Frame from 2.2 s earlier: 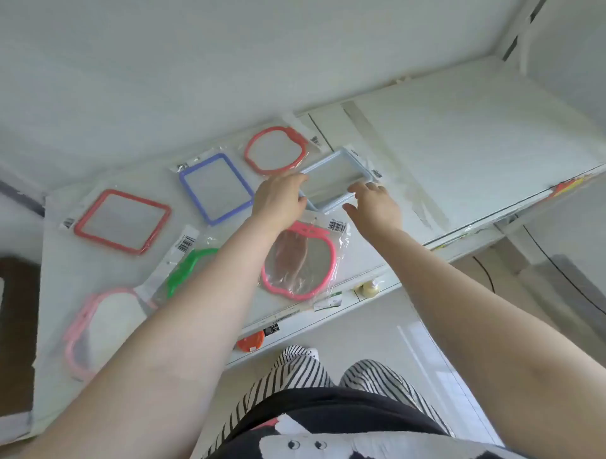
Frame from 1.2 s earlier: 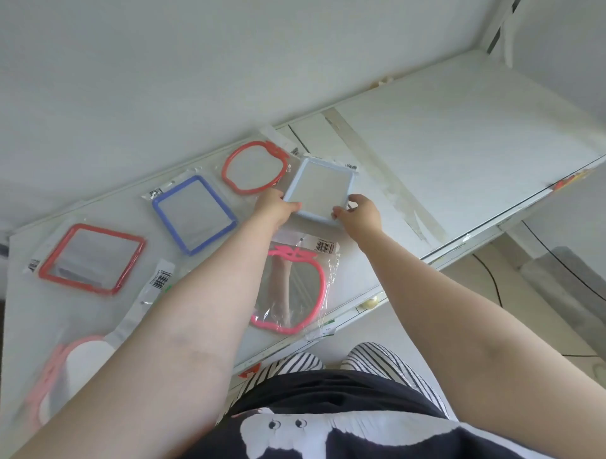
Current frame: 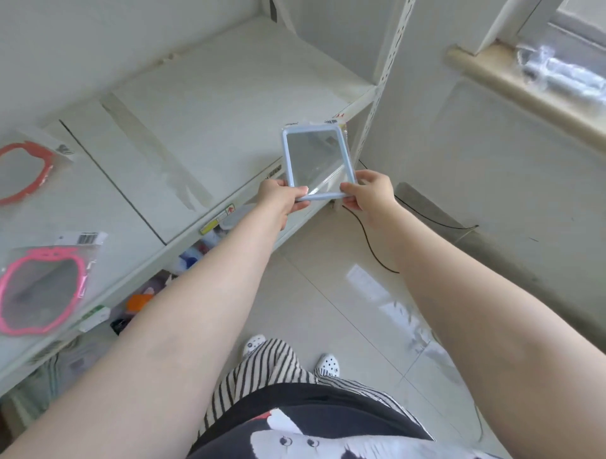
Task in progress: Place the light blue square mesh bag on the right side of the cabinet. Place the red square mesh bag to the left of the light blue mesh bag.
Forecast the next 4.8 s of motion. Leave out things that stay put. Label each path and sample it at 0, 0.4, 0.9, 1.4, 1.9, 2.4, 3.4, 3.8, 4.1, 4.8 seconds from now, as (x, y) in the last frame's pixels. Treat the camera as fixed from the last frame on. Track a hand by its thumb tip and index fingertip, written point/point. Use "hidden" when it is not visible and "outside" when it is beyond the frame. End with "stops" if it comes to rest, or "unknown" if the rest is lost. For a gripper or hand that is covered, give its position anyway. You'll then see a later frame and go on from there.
light blue rectangular mirror in plastic wrap: (317, 162) (338, 127) (336, 76) (314, 60) (288, 57) (270, 50) (266, 44) stops
left hand: (306, 190)/(296, 186) (329, 147)/(318, 147) (333, 92)/(319, 96) (323, 70)/(319, 70) (298, 64)/(296, 58) (278, 64)/(269, 62) (293, 71)/(280, 58) (278, 125)/(264, 110) (257, 184)/(242, 169) (145, 305)/(128, 287)
right hand: (342, 188)/(349, 180) (361, 146)/(368, 141) (363, 85)/(365, 81) (346, 58)/(344, 55) (316, 49)/(315, 48) (295, 53)/(297, 45) (306, 62)/(296, 52) (301, 100)/(282, 92) (280, 153)/(260, 142) (181, 259)/(156, 251)

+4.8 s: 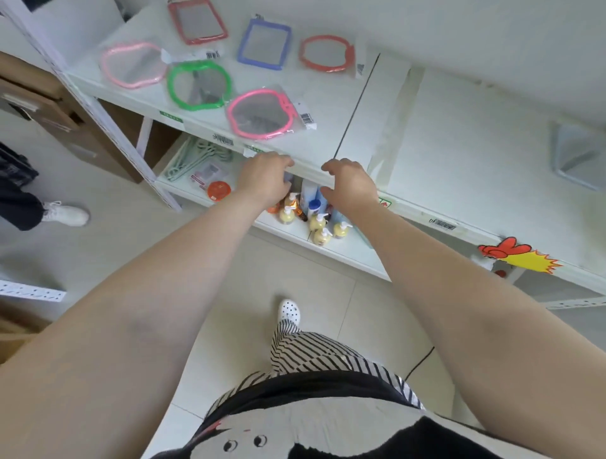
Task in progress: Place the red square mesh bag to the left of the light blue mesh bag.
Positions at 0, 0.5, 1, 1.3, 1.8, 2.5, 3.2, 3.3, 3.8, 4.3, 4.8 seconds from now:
red rectangular mirror in plastic wrap: (198, 20) (198, 20) (198, 20) (198, 20) (198, 20) (201, 27) outside (184, 5) (193, 118) (256, 294) (327, 369)
left hand: (283, 178)/(290, 161) (231, 111)/(236, 96) (167, 58)/(175, 46) (138, 29)/(145, 24) (152, 21)/(156, 20) (177, 32)/(179, 37) (142, 6)/outside (134, 12)/(142, 6) (144, 118)/(169, 91) (214, 281)/(248, 260) (282, 350)/(317, 327)
right hand: (328, 185)/(325, 164) (274, 121)/(274, 104) (219, 79)/(225, 65) (188, 50)/(195, 36) (195, 26)/(203, 14) (207, 32)/(220, 37) (192, 19)/(203, 13) (184, 29)/(197, 23) (170, 152)/(191, 150) (227, 339)/(248, 341) (299, 420)/(323, 422)

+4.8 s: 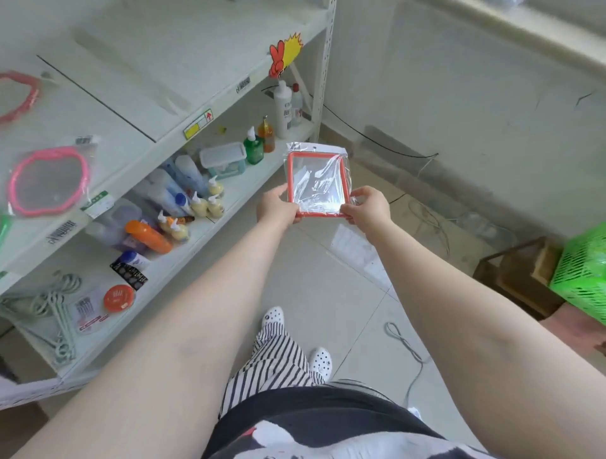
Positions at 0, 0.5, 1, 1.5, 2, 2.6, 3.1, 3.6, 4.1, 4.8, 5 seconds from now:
red rectangular mirror in plastic wrap: (318, 185) (333, 110) (310, 47) (271, 9) (233, 11) (224, 19) (210, 15) (198, 6) stops
left hand: (297, 211)/(288, 183) (309, 130)/(307, 106) (295, 64)/(286, 46) (270, 26)/(250, 13) (238, 22)/(222, 19) (238, 18)/(207, 13) (226, 15)/(187, 8) (214, 5)/outside (215, 4)/outside outside (220, 5)/outside
right hand: (344, 210)/(350, 197) (352, 131)/(360, 122) (332, 65)/(334, 58) (298, 13)/(296, 5) (260, 6)/(256, 3) (245, 0)/(246, 0) outside outside outside outside outside

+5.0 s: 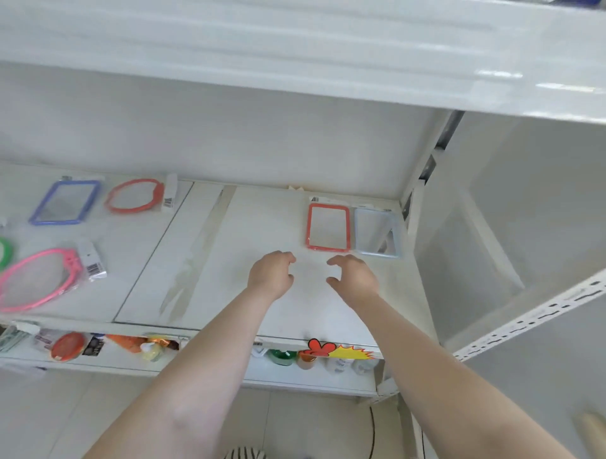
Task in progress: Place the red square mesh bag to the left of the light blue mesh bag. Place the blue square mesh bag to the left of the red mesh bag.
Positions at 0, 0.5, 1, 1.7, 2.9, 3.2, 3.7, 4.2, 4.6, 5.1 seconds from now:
blue rectangular mirror in plastic wrap: (65, 203) (65, 203) (65, 203) (65, 203) (65, 203) (72, 203) (71, 202) (42, 213) outside outside
left hand: (287, 273)/(293, 256) (142, 328)/(159, 304) outside/(14, 353) outside outside/(1, 206) (13, 219)/(23, 216) (14, 211)/(27, 207) outside outside outside
right hand: (331, 276)/(330, 260) (201, 322)/(202, 302) (54, 362)/(60, 342) (39, 263)/(47, 253) (39, 219)/(58, 210) (56, 222)/(74, 216) (52, 213)/(57, 222) (2, 239)/(3, 240) outside outside

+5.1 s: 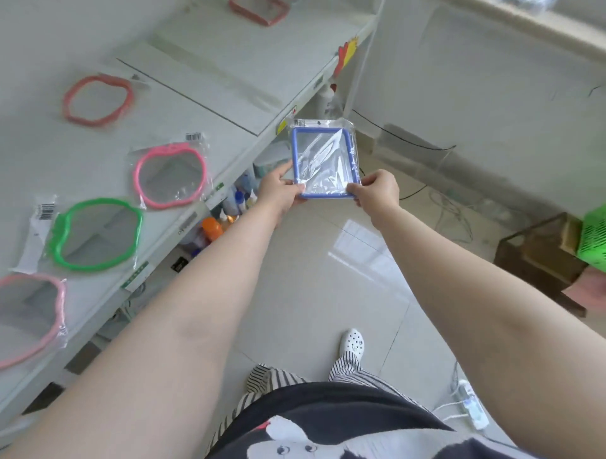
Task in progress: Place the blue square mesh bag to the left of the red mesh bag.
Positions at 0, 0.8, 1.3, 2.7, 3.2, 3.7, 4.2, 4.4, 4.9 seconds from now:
blue rectangular mirror in plastic wrap: (326, 163) (396, 99) (377, 37) (251, 39) (244, 35) (233, 25) stops
left hand: (304, 189)/(293, 163) (383, 118)/(371, 99) (364, 52)/(352, 36) (260, 52)/(248, 53) (268, 35)/(234, 30) (256, 27)/(219, 18) (255, 28)/(220, 18) (255, 28)/(220, 18) (259, 14)/(244, 9)
right hand: (348, 187)/(357, 188) (424, 119)/(426, 125) (400, 52)/(402, 54) (284, 30)/(280, 35) (271, 8)/outside (270, 16)/(268, 13) (270, 16)/(268, 13) (269, 16)/(267, 12) outside

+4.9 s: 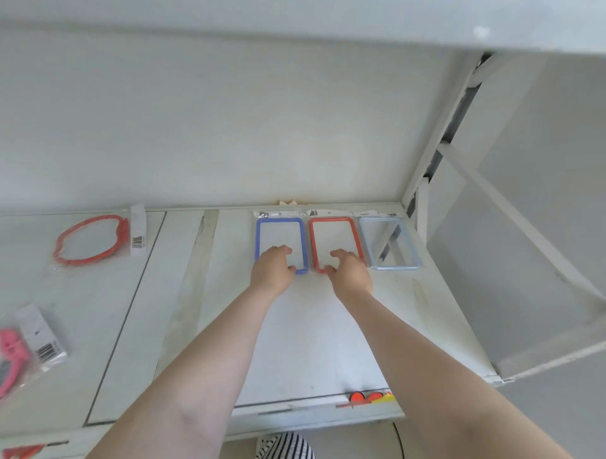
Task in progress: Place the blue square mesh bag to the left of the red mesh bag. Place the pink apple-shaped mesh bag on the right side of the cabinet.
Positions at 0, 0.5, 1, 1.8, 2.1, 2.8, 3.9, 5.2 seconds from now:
bright pink apple-shaped mirror in plastic wrap: (8, 363) (8, 363) (8, 363) (8, 363) (8, 363) (8, 363) (34, 374) outside
left hand: (291, 264)/(287, 247) (237, 361)/(249, 336) outside/(95, 432) outside outside outside outside outside
right hand: (331, 264)/(335, 250) (285, 347)/(280, 326) (151, 439)/(154, 407) outside outside outside/(28, 318) outside/(15, 433) outside

